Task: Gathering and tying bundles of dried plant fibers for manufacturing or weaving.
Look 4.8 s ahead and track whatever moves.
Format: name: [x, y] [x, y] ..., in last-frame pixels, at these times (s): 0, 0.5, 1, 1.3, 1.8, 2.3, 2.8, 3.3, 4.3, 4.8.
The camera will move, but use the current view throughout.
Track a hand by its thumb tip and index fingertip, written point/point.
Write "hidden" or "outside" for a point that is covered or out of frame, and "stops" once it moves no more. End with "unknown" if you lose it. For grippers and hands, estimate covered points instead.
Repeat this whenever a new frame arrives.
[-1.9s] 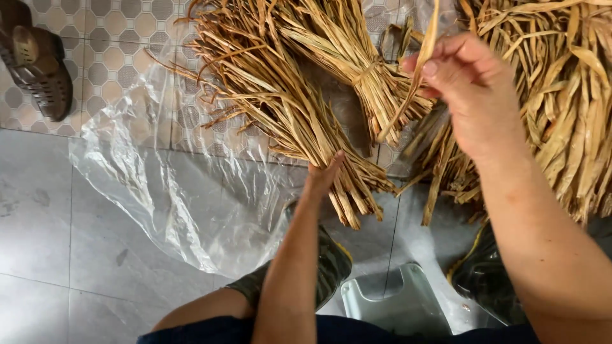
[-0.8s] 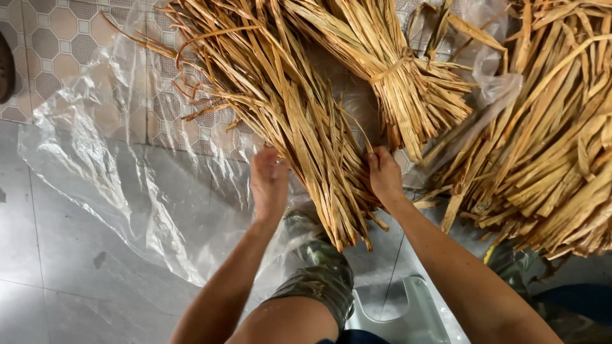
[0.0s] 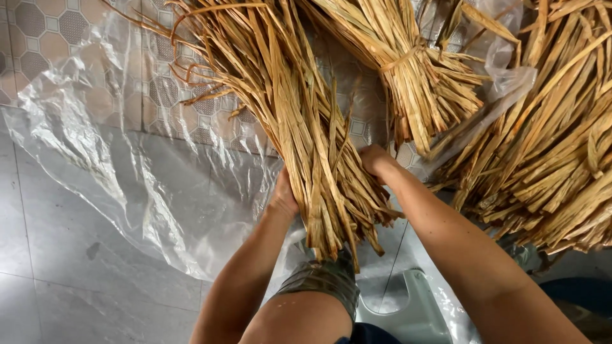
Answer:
bundle of dried plant fibers: [292, 115] [294, 121] [296, 124] [297, 120] [296, 114] [305, 104] [310, 95] [311, 86] [310, 82] [309, 80]
single dried fiber strand: hidden hidden hidden hidden hidden [342, 163] [366, 139] [384, 142] [382, 147] [371, 135]
left hand: [297, 154]/[319, 154] [308, 161]/[321, 168] [312, 158]/[323, 157] [309, 161]/[317, 160] [286, 176]/[290, 176] [325, 176]/[328, 169] [359, 154]/[363, 152] [378, 151]/[375, 144] [382, 155]/[387, 143] [381, 150]/[379, 147]
right hand: [359, 156]/[355, 157] [368, 161]/[357, 157] [363, 151]/[359, 152] [365, 156]/[357, 152] [370, 144]/[373, 138] [351, 151]/[355, 147] [360, 145]/[358, 134] [398, 146]/[395, 138] [402, 142]/[398, 140] [394, 144]/[390, 134]

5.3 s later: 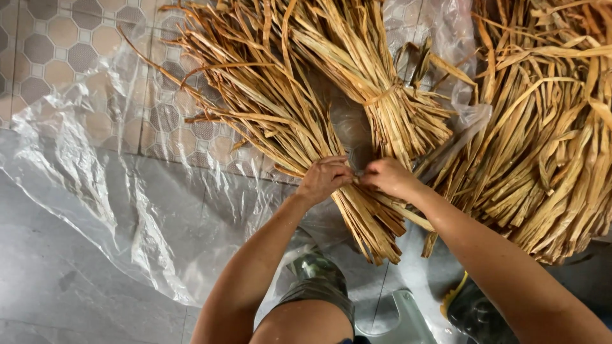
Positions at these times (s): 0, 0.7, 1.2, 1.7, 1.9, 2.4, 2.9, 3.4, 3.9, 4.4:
bundle of dried plant fibers: [282, 119] [284, 122] [287, 121] [291, 121] [286, 121] [287, 119] [288, 122] [288, 125] [286, 126] [284, 133]
single dried fiber strand: [355, 178] [352, 182] [362, 167] [351, 172] [351, 174] [349, 176] [346, 185] [339, 184] [334, 183] [330, 199]
left hand: [348, 184]/[352, 180] [345, 181]/[348, 178] [344, 179]/[345, 176] [341, 180]/[345, 175] [345, 183]/[345, 176] [345, 187]/[342, 183] [341, 192]/[333, 182] [340, 190]/[333, 188] [331, 197]/[331, 187] [327, 198]/[316, 198]
right hand: [363, 177]/[365, 177] [354, 184]/[356, 192] [352, 175]/[357, 174] [352, 170]/[353, 171] [356, 173]/[361, 170] [349, 177]/[350, 181] [353, 185]/[352, 182] [344, 192]/[341, 182] [340, 194]/[338, 187] [329, 222]/[339, 173]

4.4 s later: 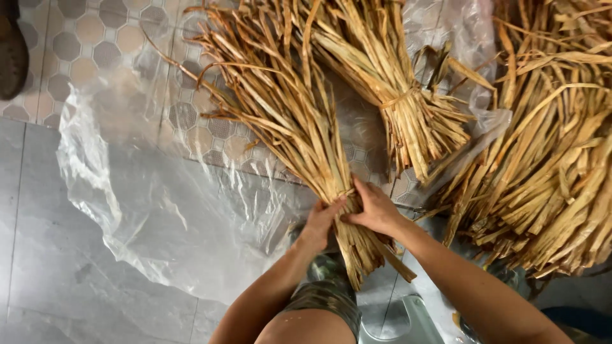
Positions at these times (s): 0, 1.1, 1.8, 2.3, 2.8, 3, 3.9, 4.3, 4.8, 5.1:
bundle of dried plant fibers: [296, 129] [290, 62] [275, 55] [316, 86] stops
single dried fiber strand: [342, 196] [337, 114] [336, 111] [376, 146] stops
bunch of broad dried fibers: hidden hidden hidden outside outside [599, 204] [528, 187] outside outside [605, 134]
left hand: [339, 194]/[328, 194] [348, 146]/[320, 136] [339, 148]/[334, 141] [300, 177]/[288, 159] [541, 272]/[508, 229] [606, 222]/[546, 188] [521, 199]/[480, 184] outside [599, 209]/[570, 186] [597, 184]/[527, 167]
right hand: [340, 218]/[351, 169] [435, 163]/[435, 150] [350, 160]/[371, 129] outside outside [585, 226]/outside [516, 240]/[528, 197] outside [586, 223]/outside [588, 239]/[599, 168]

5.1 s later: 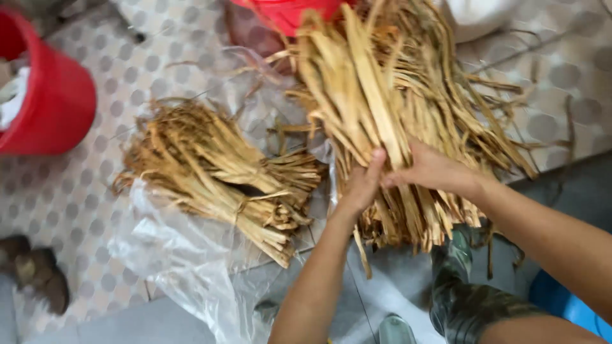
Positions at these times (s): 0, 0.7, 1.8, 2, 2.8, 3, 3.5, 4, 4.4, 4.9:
bunch of broad dried fibers: [359, 115] [361, 152] outside [284, 234] [168, 172] [184, 163] [207, 150] [219, 131] [191, 141] [191, 141]
bunch of greenish-tan dried fibers: hidden hidden hidden hidden hidden hidden hidden hidden [390, 119] [375, 131]
left hand: [376, 143]/[374, 151] [381, 181]/[348, 150] outside unknown
right hand: [381, 180]/[384, 130] [361, 177]/[377, 152] [368, 93]/[366, 96] [395, 78]/[392, 77] [381, 146]/[374, 147] [380, 154]/[374, 155] [434, 117]/[427, 113] [451, 112]/[459, 102] [387, 158]/[391, 126] [384, 160]/[378, 147]

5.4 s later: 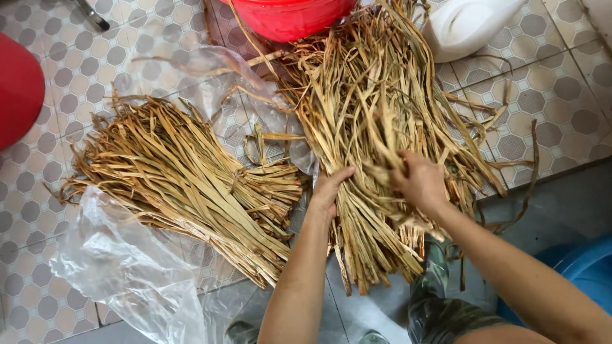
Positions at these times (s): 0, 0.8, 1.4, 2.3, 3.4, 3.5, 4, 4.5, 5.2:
bunch of greenish-tan dried fibers: [344, 167] [334, 175] [340, 167] [333, 171] [249, 165] [202, 169] [355, 133] [386, 114] [352, 152]
left hand: [356, 165]/[326, 168] [344, 170]/[325, 170] [356, 168]/[338, 168] [347, 175]/[336, 168] [261, 158]/[268, 150] [200, 150]/[214, 137] [374, 179]/[355, 134] [389, 169]/[360, 113] [373, 184]/[356, 142]
right hand: [392, 172]/[397, 159] [392, 170]/[397, 155] [360, 200]/[351, 178] [366, 198]/[353, 187] [352, 208]/[341, 180] [353, 204]/[344, 179] [374, 199]/[358, 178] [373, 171]/[365, 153] [382, 177]/[369, 158]

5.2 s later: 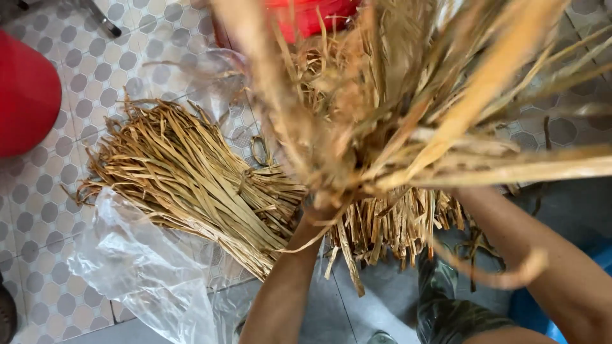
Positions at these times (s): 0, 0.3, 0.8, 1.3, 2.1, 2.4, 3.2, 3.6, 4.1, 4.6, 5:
bunch of greenish-tan dried fibers: [363, 143] [351, 140] [372, 138] [301, 113] [234, 161] [112, 227] outside [52, 157] [222, 153] [229, 164] [231, 163]
short dried fiber scrap: hidden hidden hidden hidden hidden hidden hidden hidden hidden [300, 196] [333, 194]
left hand: [384, 176]/[368, 134] [383, 171]/[367, 142] [354, 146]/[351, 142] [296, 122]/[315, 106] [222, 261]/[222, 216] [96, 300]/[94, 269] outside [82, 154]/[86, 151] [249, 162]/[257, 167] [234, 180]/[252, 173] [242, 179]/[252, 179]
right hand: [393, 169]/[381, 150] [376, 171]/[375, 149] [364, 149]/[385, 136] [280, 115]/[279, 41] [300, 16]/[293, 18] [336, 25]/[346, 15] [330, 135]/[331, 112] [315, 148]/[312, 134] [292, 167]/[287, 160] [305, 202]/[305, 202] [340, 195]/[347, 201]

